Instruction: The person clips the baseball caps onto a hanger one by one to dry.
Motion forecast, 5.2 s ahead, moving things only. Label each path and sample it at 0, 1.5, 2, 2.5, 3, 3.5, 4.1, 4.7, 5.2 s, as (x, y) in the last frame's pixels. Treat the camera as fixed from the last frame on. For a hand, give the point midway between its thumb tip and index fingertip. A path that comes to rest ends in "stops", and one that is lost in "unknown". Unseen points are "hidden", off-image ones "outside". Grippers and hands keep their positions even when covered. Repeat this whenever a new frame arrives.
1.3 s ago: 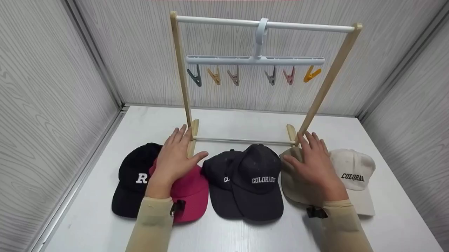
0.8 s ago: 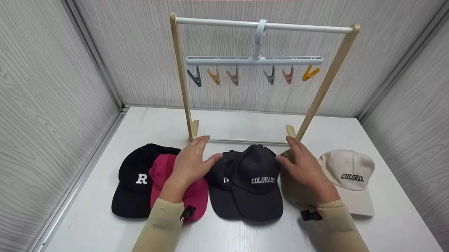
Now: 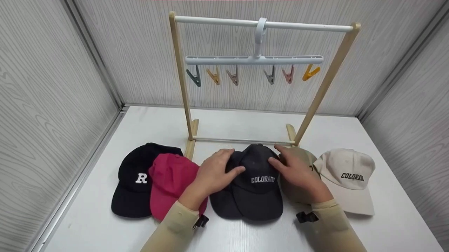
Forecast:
left hand: (236, 155) (237, 162) (241, 164) (243, 163) (243, 163) (243, 166) (242, 166) (243, 168) (243, 162)
right hand: (269, 148) (263, 154) stops

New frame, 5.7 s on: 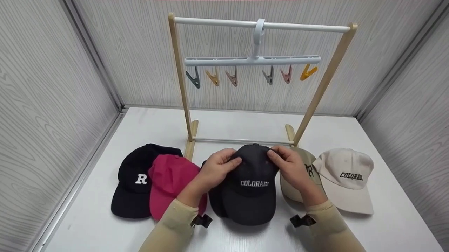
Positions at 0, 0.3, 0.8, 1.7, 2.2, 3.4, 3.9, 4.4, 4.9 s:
dark gray COLORADO baseball cap: (250, 183) (250, 178) (252, 169) (253, 151) (253, 142) (255, 127) (255, 122) stops
left hand: (241, 157) (241, 151) (241, 142) (243, 123) (243, 112) (246, 97) stops
right hand: (265, 151) (264, 146) (265, 137) (267, 120) (266, 112) (267, 97) (267, 93) stops

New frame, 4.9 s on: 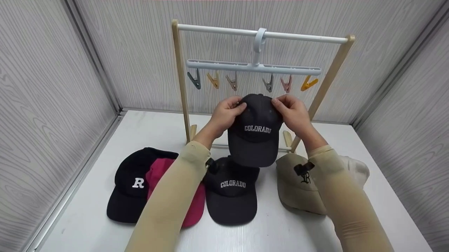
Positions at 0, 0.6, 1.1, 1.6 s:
right hand: (269, 99) (280, 98) (297, 92) (303, 79)

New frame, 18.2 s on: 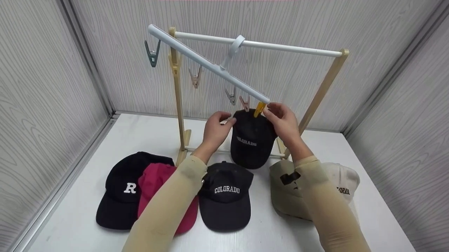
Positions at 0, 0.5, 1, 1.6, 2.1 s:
left hand: (230, 113) (225, 122) (224, 133) (221, 145) (221, 151)
right hand: (263, 104) (262, 114) (263, 121) (253, 135) (240, 148)

